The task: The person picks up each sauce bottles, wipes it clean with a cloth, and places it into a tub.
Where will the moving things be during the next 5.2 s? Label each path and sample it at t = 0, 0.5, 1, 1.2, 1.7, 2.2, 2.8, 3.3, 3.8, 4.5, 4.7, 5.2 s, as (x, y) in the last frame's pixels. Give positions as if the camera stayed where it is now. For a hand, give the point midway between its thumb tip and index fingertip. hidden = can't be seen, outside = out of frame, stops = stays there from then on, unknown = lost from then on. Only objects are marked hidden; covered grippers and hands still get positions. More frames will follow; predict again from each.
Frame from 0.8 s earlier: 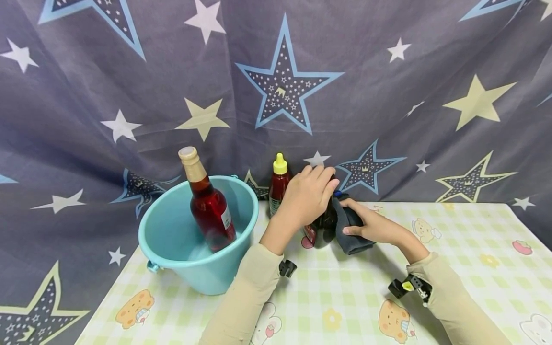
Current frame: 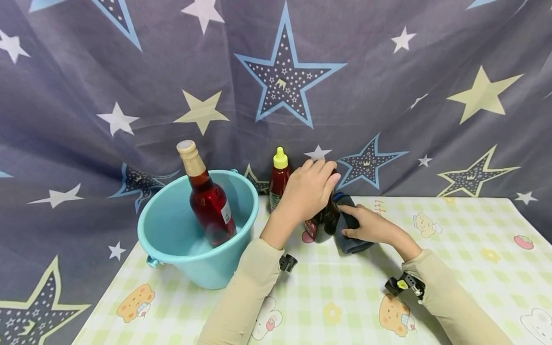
folded gray and blue cloth: (349, 225) (350, 224) (355, 218) (357, 197) (355, 183) (346, 187) (346, 185) (345, 189) stops
right hand: (331, 218) (333, 219) (340, 215) (343, 194) (343, 174) (334, 181) (331, 185) (328, 189) (328, 193) stops

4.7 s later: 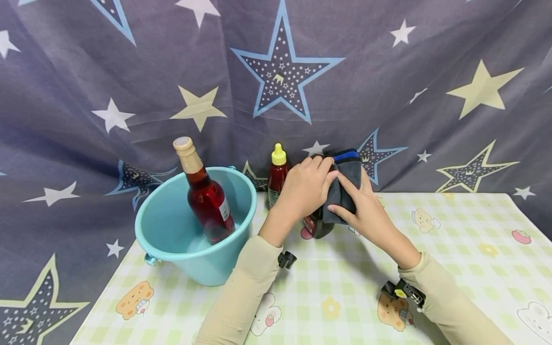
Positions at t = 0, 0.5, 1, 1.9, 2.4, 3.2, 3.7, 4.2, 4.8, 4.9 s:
folded gray and blue cloth: (342, 187) (341, 188) (341, 188) (343, 196) (345, 201) (346, 214) (355, 185) (370, 165) (353, 184) (345, 191)
right hand: (327, 190) (327, 190) (327, 191) (327, 198) (328, 203) (332, 213) (344, 185) (361, 166) (339, 178) (331, 184)

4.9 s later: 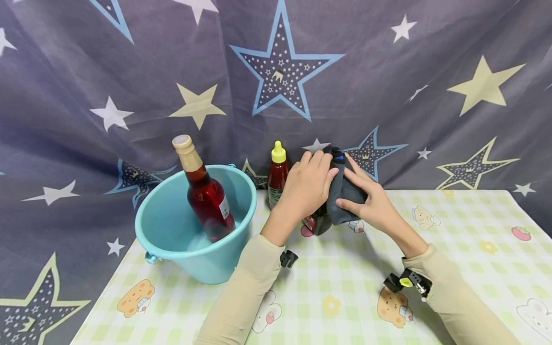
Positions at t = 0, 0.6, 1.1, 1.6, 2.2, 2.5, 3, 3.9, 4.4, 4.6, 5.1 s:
folded gray and blue cloth: (345, 189) (343, 194) (343, 199) (344, 203) (345, 204) (346, 207) (345, 207) (347, 214) (352, 204) (351, 199) (352, 186)
right hand: (331, 182) (329, 189) (329, 193) (330, 197) (329, 198) (331, 199) (331, 199) (334, 210) (339, 203) (340, 198) (341, 182)

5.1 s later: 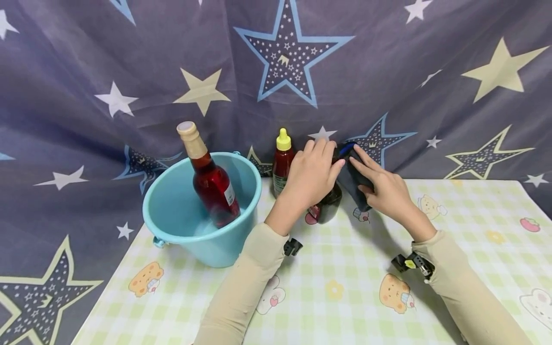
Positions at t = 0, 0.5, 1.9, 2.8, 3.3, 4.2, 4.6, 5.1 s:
left hand: (331, 153) (331, 154) (336, 165) (332, 167) stops

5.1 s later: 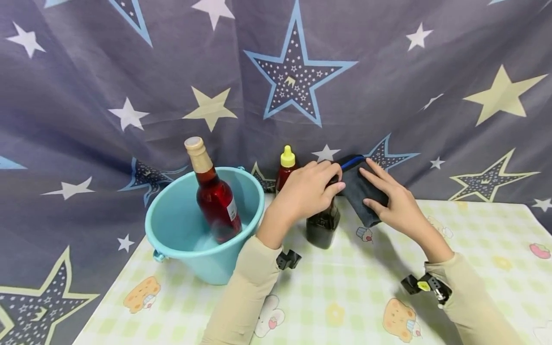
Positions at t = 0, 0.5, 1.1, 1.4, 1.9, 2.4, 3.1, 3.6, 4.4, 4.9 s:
folded gray and blue cloth: (363, 190) (368, 183) (367, 183) (367, 182) (368, 180) (367, 181) (355, 199) (367, 187) (348, 211) (342, 213)
right hand: (354, 184) (361, 179) (360, 178) (360, 177) (361, 175) (359, 174) (341, 186) (361, 180) (332, 200) (330, 206)

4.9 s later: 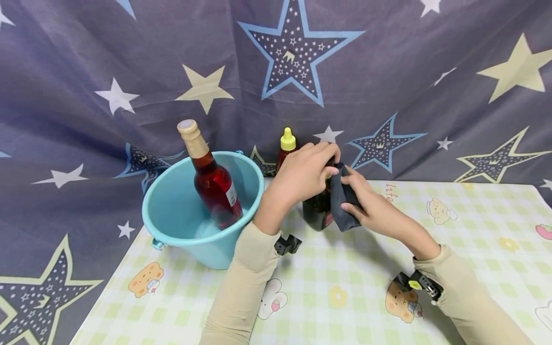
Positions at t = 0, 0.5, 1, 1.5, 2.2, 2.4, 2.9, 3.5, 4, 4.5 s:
folded gray and blue cloth: (344, 199) (343, 199) (344, 198) (345, 198) (347, 204) (348, 209) (349, 210) (349, 210) (369, 168) (363, 176)
right hand: (332, 193) (331, 193) (332, 193) (332, 194) (334, 198) (335, 203) (336, 206) (336, 206) (359, 167) (357, 167)

